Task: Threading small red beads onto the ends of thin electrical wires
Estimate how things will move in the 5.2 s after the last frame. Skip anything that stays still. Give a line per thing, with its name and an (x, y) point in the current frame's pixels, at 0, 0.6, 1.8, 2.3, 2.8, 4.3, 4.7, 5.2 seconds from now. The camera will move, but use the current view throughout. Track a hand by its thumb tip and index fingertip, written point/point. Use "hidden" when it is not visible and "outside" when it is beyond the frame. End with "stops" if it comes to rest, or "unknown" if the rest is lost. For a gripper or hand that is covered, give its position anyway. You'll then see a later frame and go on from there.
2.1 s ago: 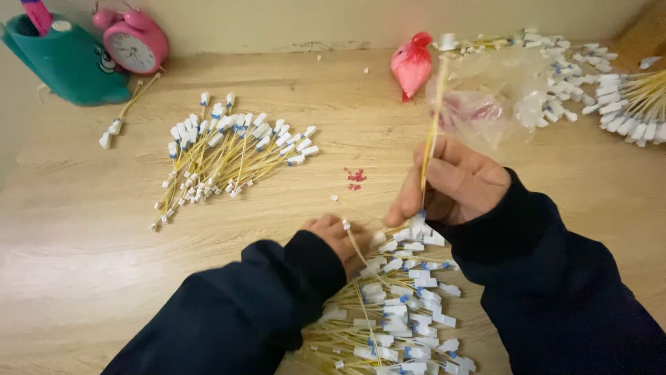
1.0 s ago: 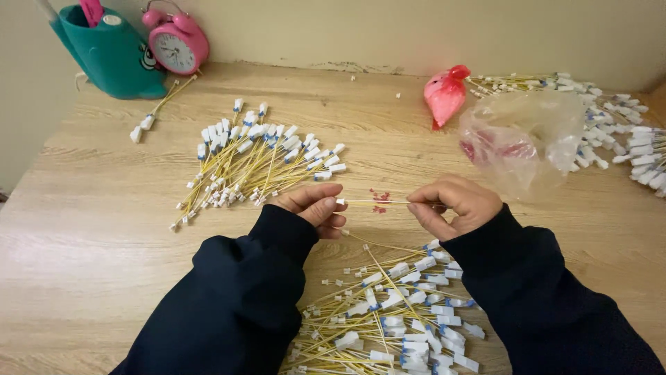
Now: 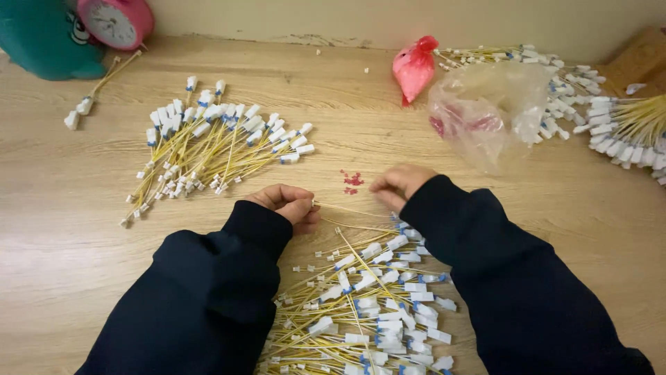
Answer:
small red bead: hidden hidden (367, 187) (356, 204) (338, 218) (331, 211) hidden hidden
left hand: (311, 203)/(309, 197) (312, 204)/(313, 199) (314, 207)/(315, 202) (324, 213)/(325, 205) (335, 221)/(337, 215) (328, 209)/(329, 208) stops
right hand: (375, 193)/(373, 189) (373, 183)/(366, 180) (371, 182)/(374, 175) (352, 199)/(357, 195) (343, 224)/(339, 217) (328, 216)/(322, 214) (336, 213)/(330, 210) (333, 216)/(328, 211)

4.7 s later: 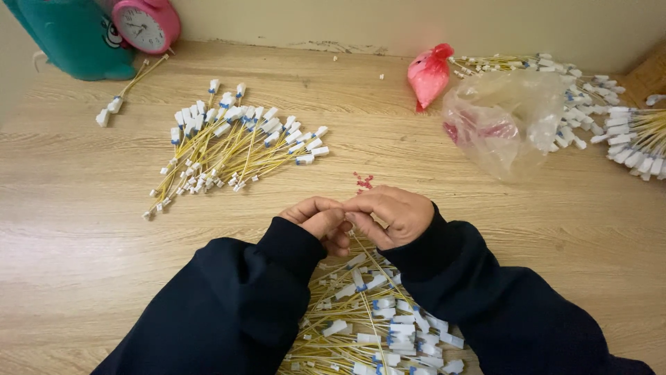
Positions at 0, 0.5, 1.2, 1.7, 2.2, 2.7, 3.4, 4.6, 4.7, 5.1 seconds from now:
yellow wire with white connectors: hidden hidden hidden (368, 210) (374, 216) (373, 219) (378, 217) (376, 216) (377, 217) (253, 132)
left hand: (343, 213)/(345, 210) (342, 209)/(345, 211) (342, 213)/(343, 217) (334, 206)/(334, 191) (333, 210)/(332, 193) (339, 212)/(334, 196) (339, 212)/(333, 193) (345, 221)/(336, 184) (346, 219)/(335, 182) (221, 149)/(209, 139)
right hand: (350, 212)/(344, 209) (347, 216)/(342, 210) (352, 215)/(346, 212) (355, 212)/(351, 208) (353, 213)/(348, 212) (352, 217)/(348, 217) (352, 215)/(345, 207) (354, 216)/(352, 209) (356, 216)/(354, 208) (406, 162)/(402, 154)

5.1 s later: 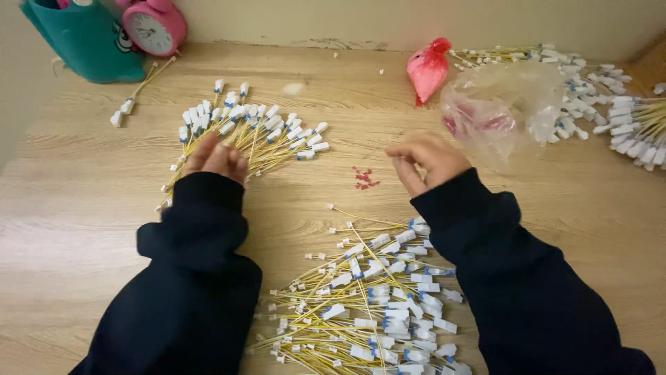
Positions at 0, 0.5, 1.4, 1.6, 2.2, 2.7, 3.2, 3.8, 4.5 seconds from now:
yellow wire with white connectors: (376, 220) (372, 221) (364, 192) (363, 191) (364, 197) (372, 213) (370, 218) (368, 223) (366, 229)
left hand: (226, 147)/(216, 138) (271, 159)/(256, 141) (325, 205)/(326, 193) (322, 199)/(325, 190) (322, 202)/(326, 199) (326, 205)/(329, 203) (331, 210)/(330, 206) (341, 213)/(345, 208) (331, 213)/(333, 208)
right hand: (396, 156)/(392, 149) (368, 223)/(372, 212) (368, 192)/(367, 193) (368, 190)/(366, 187) (374, 196)/(371, 188) (378, 180)/(377, 176) (381, 186)/(385, 184) (344, 205)/(346, 206) (367, 180)/(365, 175)

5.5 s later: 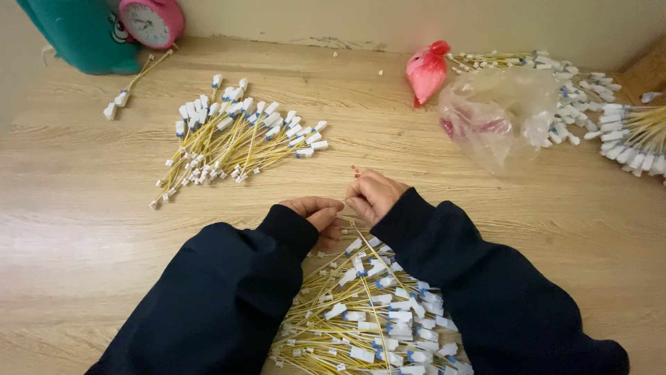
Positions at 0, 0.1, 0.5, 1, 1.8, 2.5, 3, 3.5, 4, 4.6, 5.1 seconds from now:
left hand: (336, 213)/(340, 209) (338, 211)/(343, 209) (342, 213)/(345, 210) (335, 202)/(338, 202) (335, 206)/(337, 204) (332, 201)/(331, 187) (335, 200)/(337, 204) (336, 203)/(337, 203) (337, 201)/(340, 203) stops
right hand: (345, 199)/(350, 200) (343, 205)/(346, 204) (340, 211)/(341, 208) (338, 208)/(337, 202) (342, 205)/(334, 201) (347, 204)/(340, 199) (345, 202)/(339, 199) (347, 204)/(340, 203) (345, 204)/(339, 196) stops

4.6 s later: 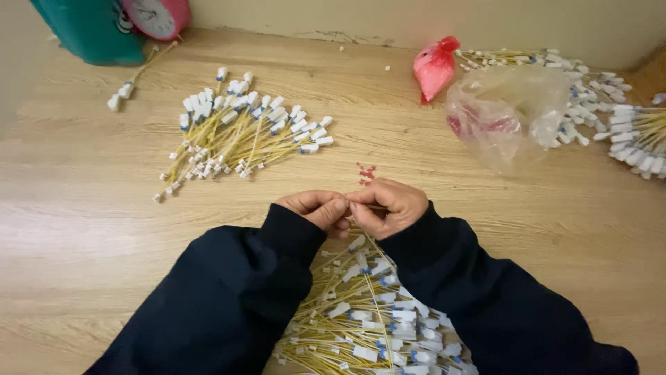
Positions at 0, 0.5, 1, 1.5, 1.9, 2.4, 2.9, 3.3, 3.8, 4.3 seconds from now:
yellow wire with white connectors: (375, 207) (376, 205) (295, 146) hidden hidden hidden hidden hidden hidden hidden
yellow wire with white connectors: hidden hidden hidden (377, 251) (378, 234) (378, 217) (380, 201) (376, 230) (372, 229) (371, 228)
left hand: (342, 203)/(345, 205) (343, 202)/(346, 201) (295, 164)/(292, 166) (187, 126)/(196, 136) (337, 204)/(343, 193) (344, 216)/(344, 212) (341, 206)/(343, 208) (343, 215)/(339, 218) stops
right hand: (352, 203)/(348, 195) (351, 200)/(348, 193) (372, 175)/(367, 164) (361, 239)/(374, 229) (363, 234)/(368, 227) (364, 219)/(363, 217) (363, 203)/(364, 200) (380, 181)/(375, 177) (368, 188)/(358, 185) (363, 186)/(358, 183)

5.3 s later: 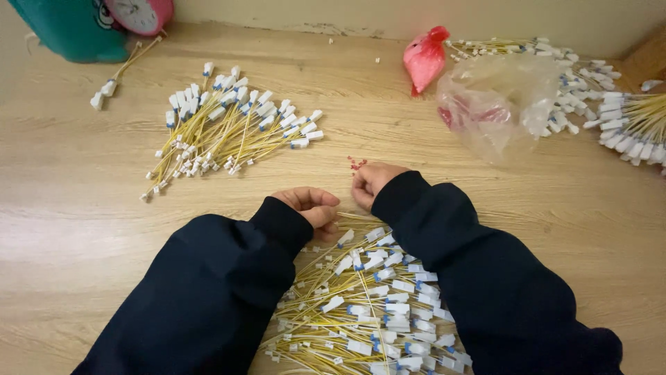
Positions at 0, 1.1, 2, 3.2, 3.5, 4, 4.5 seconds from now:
yellow wire with white connectors: (366, 219) (360, 226) (359, 223) (359, 219) (359, 220) (358, 222) (364, 203)
left hand: (338, 215)/(335, 206) (335, 205)/(336, 207) (333, 202)/(335, 201) (330, 195)/(334, 199) (331, 193)/(332, 199) (333, 199)/(332, 204) (334, 198)/(334, 203)
right hand: (352, 196)/(358, 190) (336, 203)/(346, 215) (338, 208)/(331, 210) (339, 196)/(337, 194) (339, 197)/(339, 199) (345, 205)/(339, 209) (345, 207)/(341, 193)

